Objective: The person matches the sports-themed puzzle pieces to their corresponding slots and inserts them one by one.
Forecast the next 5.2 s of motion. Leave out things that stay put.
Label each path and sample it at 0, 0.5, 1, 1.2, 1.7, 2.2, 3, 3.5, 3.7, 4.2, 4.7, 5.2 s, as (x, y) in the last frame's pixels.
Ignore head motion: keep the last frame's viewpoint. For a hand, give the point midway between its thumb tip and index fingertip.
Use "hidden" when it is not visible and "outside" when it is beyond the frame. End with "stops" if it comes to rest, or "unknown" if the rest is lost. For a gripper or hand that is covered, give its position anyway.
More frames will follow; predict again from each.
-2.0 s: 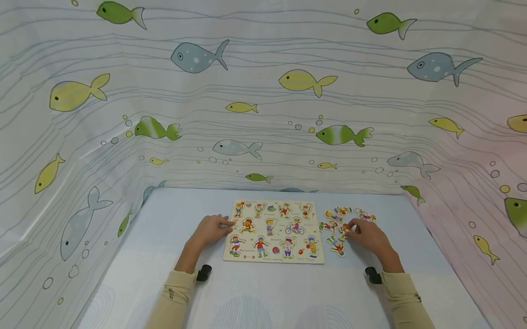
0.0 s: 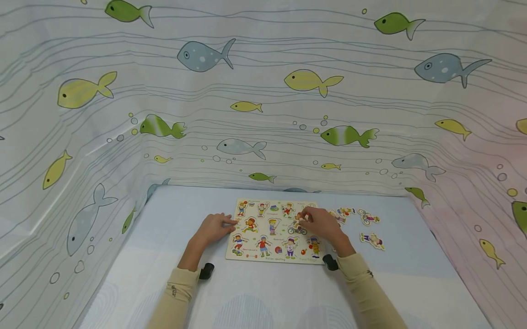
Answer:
running child puzzle piece: (299, 221) (285, 222) (272, 224) (267, 224) (256, 225) (250, 226) stops
right hand: (295, 223) (281, 223) (268, 224) (264, 225) (252, 226) (246, 227) (245, 227) (248, 226) (250, 225) (254, 225) (259, 228) (263, 230)

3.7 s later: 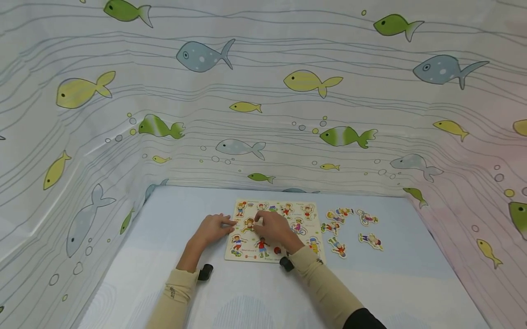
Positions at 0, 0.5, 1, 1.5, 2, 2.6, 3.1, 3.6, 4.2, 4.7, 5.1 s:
right hand: (249, 226) (253, 225) (258, 229) (262, 230) (266, 232) (277, 232) (288, 229) (301, 227) (316, 222) (322, 219) (326, 218)

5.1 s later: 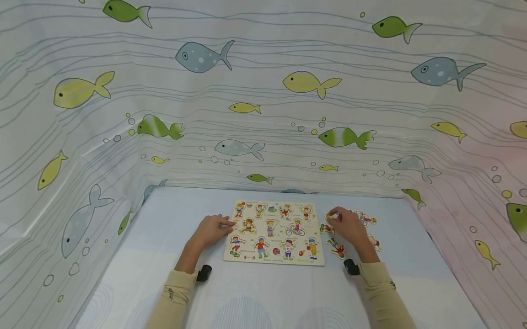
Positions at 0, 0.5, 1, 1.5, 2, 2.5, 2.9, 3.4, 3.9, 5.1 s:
golfing child puzzle piece: (332, 217) (332, 217) (333, 216) (332, 216) (332, 216) (333, 217) (334, 217) (335, 217) (334, 217) (310, 219)
right hand: (325, 218) (328, 216) (329, 217) (329, 219) (330, 220) (332, 221) (332, 220) (332, 221) (332, 219) (304, 219)

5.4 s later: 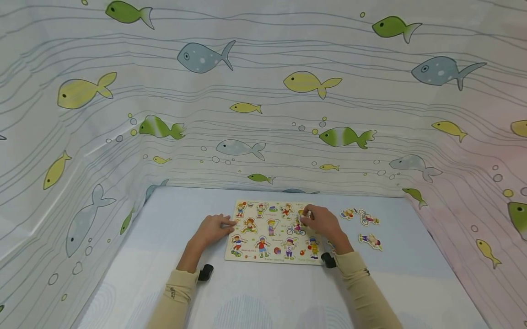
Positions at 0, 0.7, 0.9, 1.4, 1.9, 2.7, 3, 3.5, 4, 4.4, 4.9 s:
golfing child puzzle piece: (303, 219) (291, 220) (286, 222) (277, 225) (272, 227) stops
right hand: (298, 219) (284, 222) (280, 224) (272, 226) (267, 228) (266, 229) (266, 229) (267, 227) (273, 225) (281, 223) (293, 221)

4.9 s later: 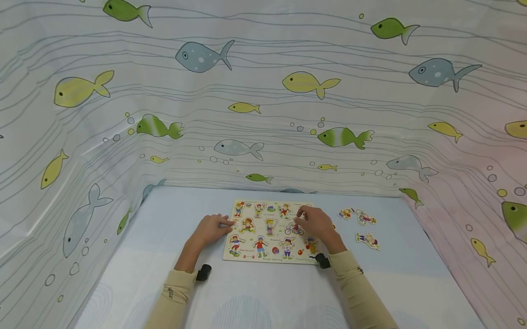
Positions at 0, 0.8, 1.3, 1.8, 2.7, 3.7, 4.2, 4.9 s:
right hand: (292, 220) (310, 220) (319, 220) (330, 221) (349, 220) (363, 218) stops

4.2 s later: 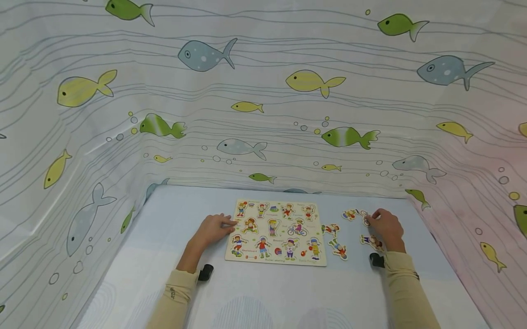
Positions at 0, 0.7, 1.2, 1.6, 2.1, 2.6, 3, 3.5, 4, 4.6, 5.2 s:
cyclist puzzle piece: (366, 218) (366, 217) (355, 217) (349, 218) (337, 220) (327, 223) (315, 223) (305, 225) (298, 228) stops
right hand: (368, 221) (366, 219) (354, 220) (347, 220) (335, 221) (323, 223) (312, 223) (301, 225) (295, 228) stops

